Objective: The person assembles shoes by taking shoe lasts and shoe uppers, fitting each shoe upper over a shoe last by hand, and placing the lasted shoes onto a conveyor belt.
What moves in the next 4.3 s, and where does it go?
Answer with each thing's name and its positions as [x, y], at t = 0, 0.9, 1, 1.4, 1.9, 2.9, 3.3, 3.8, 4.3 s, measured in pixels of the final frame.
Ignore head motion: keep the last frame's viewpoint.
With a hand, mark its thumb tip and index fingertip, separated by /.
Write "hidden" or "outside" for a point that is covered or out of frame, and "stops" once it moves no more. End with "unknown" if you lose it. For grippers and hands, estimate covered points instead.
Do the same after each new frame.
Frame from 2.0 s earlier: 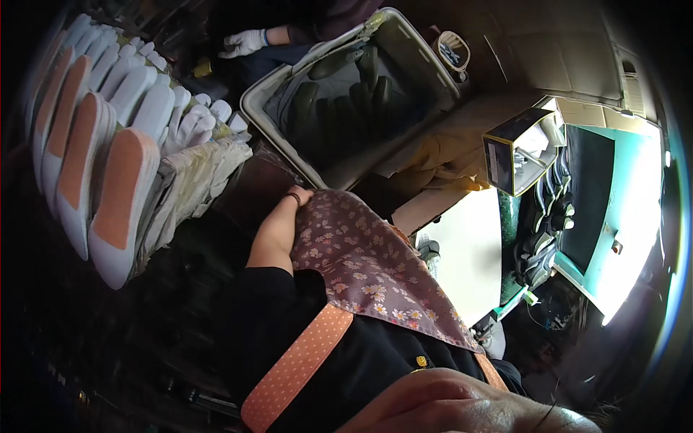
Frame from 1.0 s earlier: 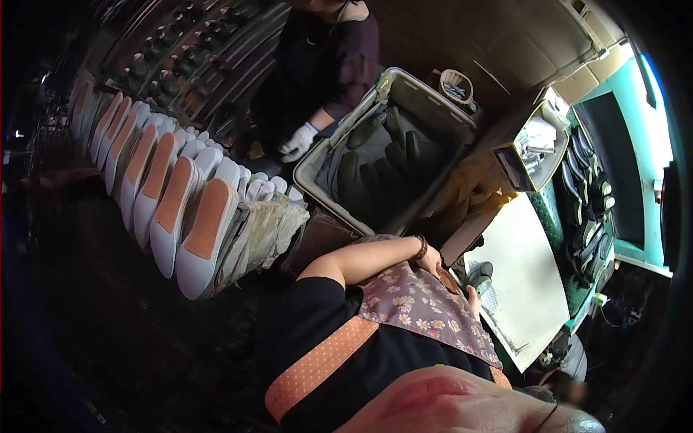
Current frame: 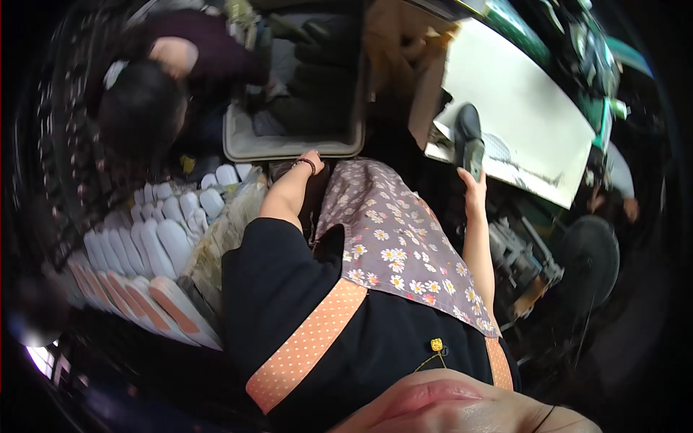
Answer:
black leather shoe upper: [468, 130] [443, 124] [444, 126] [445, 126] [445, 125] [515, 212] [491, 283] [475, 271] [479, 270]
green plastic shoe last: [473, 157] [443, 165] [446, 165] [452, 152] [453, 149] [497, 234] hidden hidden hidden
left hand: [323, 165]/[317, 155] [424, 156]/[454, 143] [421, 157]/[451, 141] [405, 161]/[421, 150] [410, 163]/[423, 148] [479, 215]/[513, 214] [506, 286]/[517, 273] [510, 269]/[501, 273] [508, 277]/[511, 275]
right hand: [460, 170]/[473, 160] [424, 173]/[449, 159] [430, 174]/[451, 159] [440, 161]/[455, 150] [441, 158]/[457, 149] [497, 276]/[503, 241] [487, 287]/[500, 283] [495, 290]/[491, 266] [492, 287]/[490, 267]

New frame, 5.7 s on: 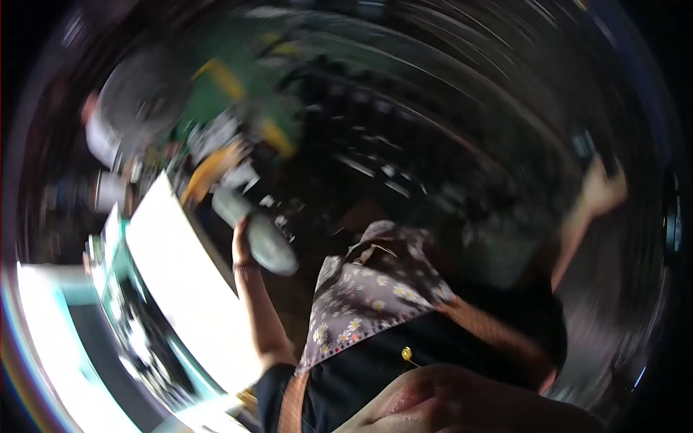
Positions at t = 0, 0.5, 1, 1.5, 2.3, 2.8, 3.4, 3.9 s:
green plastic shoe last: [256, 231] [311, 334] [383, 386] hidden hidden hidden hidden hidden
black leather shoe upper: hidden hidden hidden [137, 370] [145, 372] [149, 382] [221, 372] [260, 374]
green plastic shoe last: hidden hidden hidden hidden [135, 354] [141, 354] [219, 331] [241, 332]
left hand: [241, 218]/[258, 213] [300, 344]/[298, 328] [355, 374]/[359, 380] [258, 372]/[267, 373] [259, 370]/[266, 376] [259, 369]/[269, 375] [262, 373]/[259, 393] [306, 344]/[291, 347]
right hand: [601, 155]/[614, 163] [376, 73]/[379, 66] [244, 294]/[240, 298] [188, 354]/[182, 357] [148, 357]/[130, 340] [155, 358]/[141, 348] [233, 338]/[231, 330] [255, 334]/[248, 324]

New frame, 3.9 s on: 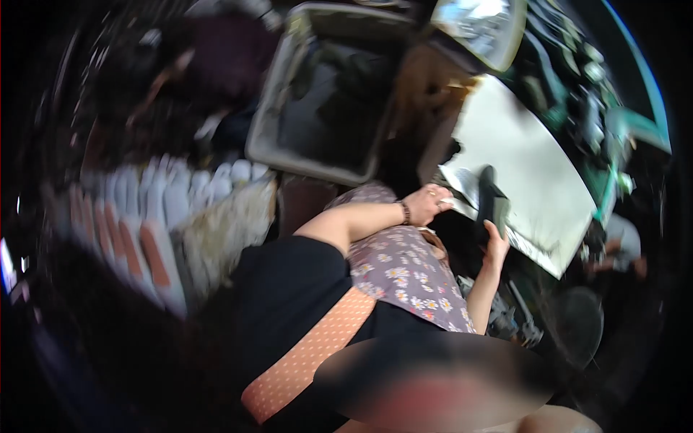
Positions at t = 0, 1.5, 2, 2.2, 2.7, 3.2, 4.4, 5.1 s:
black leather shoe upper: [487, 200] [477, 189] [484, 190] [488, 194] [535, 267] [496, 351] [483, 330] hidden
green plastic shoe last: [500, 212] [487, 211] [488, 212] [494, 209] [513, 287] hidden hidden hidden
left hand: [434, 213]/[449, 204] [429, 217]/[440, 215] [429, 211]/[439, 212] [441, 202]/[450, 200] [482, 246]/[515, 251] [493, 329]/[495, 323] [267, 101]/[270, 100] [367, 153]/[366, 150]
right hand: [489, 222]/[493, 218] [474, 220]/[489, 215] [475, 218]/[491, 214] [480, 215]/[487, 208] [482, 289]/[505, 269] [473, 328]/[477, 323] [502, 326]/[494, 329] [516, 313]/[519, 323]

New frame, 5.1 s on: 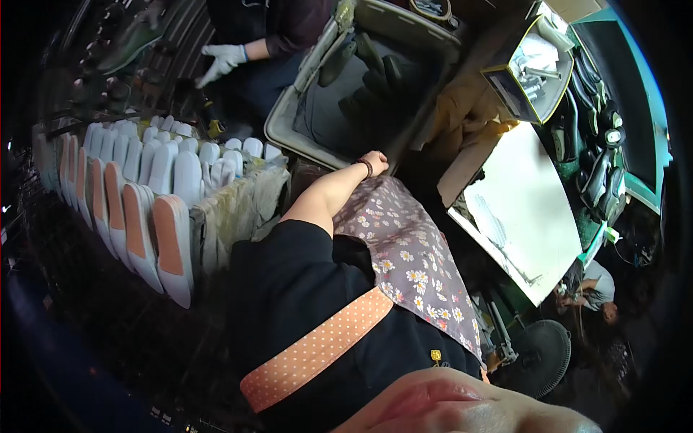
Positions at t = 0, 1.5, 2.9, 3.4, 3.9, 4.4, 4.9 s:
black leather shoe upper: hidden [455, 338] [419, 325] hidden hidden hidden hidden
green plastic shoe last: hidden hidden [463, 383] [463, 383] [487, 354] [506, 342] [407, 205]
left hand: [385, 165]/[384, 161] [473, 321]/[476, 306] [418, 321]/[409, 321] [492, 291]/[475, 292] [532, 309]/[519, 301] [532, 298]/[514, 283] [400, 177]/[399, 183]
right hand: [491, 335]/[492, 344] [469, 347]/[458, 354] [407, 326]/[407, 321] [330, 298]/[320, 295] [282, 304]/[273, 304] [320, 308]/[314, 320] [373, 305]/[372, 304]

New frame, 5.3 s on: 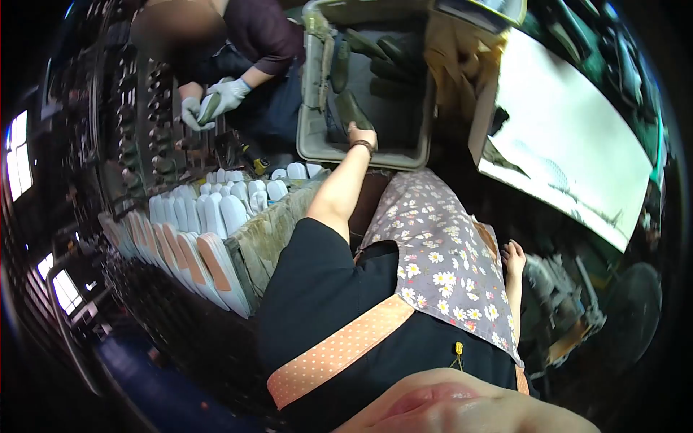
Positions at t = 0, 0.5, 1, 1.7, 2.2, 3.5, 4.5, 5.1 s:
black leather shoe upper: [566, 29] [566, 29] [566, 29] [580, 40] [548, 127] [532, 321] [510, 304] [497, 185]
green plastic shoe last: [564, 40] [564, 40] [564, 40] [558, 103] [547, 144] hidden hidden hidden
left hand: [368, 130]/[358, 121] [470, 123]/[461, 117] [487, 139]/[476, 124] [486, 147]/[478, 133] [492, 154]/[481, 137] [555, 337]/[551, 329] [540, 319]/[564, 295] [496, 161]/[493, 190]
right hand: [510, 242]/[510, 238] [508, 214]/[509, 209] [577, 109]/[594, 85] [570, 57]/[589, 22] [536, 153]/[558, 134] [534, 337]/[537, 328] [528, 315]/[526, 296] [475, 205]/[491, 184]

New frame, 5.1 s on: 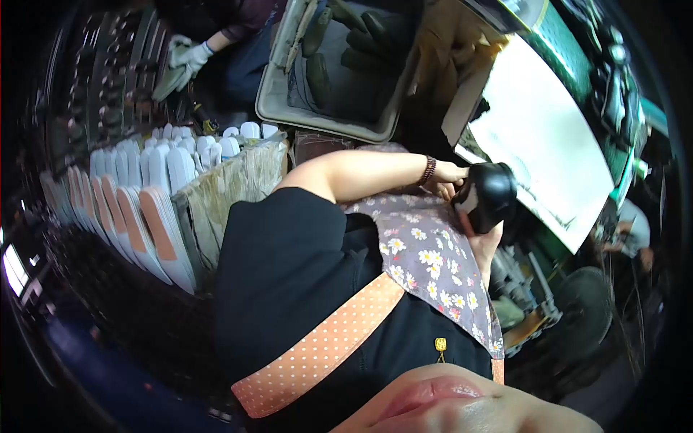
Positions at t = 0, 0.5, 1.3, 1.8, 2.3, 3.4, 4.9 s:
black leather shoe upper: [487, 197] [399, 178] [372, 171] [394, 197] [346, 204] [425, 117] [464, 143]
green plastic shoe last: hidden hidden hidden hidden [493, 308] [512, 299] [455, 85]
left hand: [486, 174]/[474, 198] [399, 119]/[416, 148] [367, 136]/[391, 155] [367, 196]/[400, 201] [330, 209]/[346, 195] [397, 146]/[398, 109] [420, 150]/[431, 152]
right hand: [472, 213]/[487, 196] [415, 207]/[416, 183] [377, 204]/[374, 196] [501, 178]/[508, 164] [517, 291]/[529, 296] [515, 312]/[524, 284] [508, 136]/[517, 94]

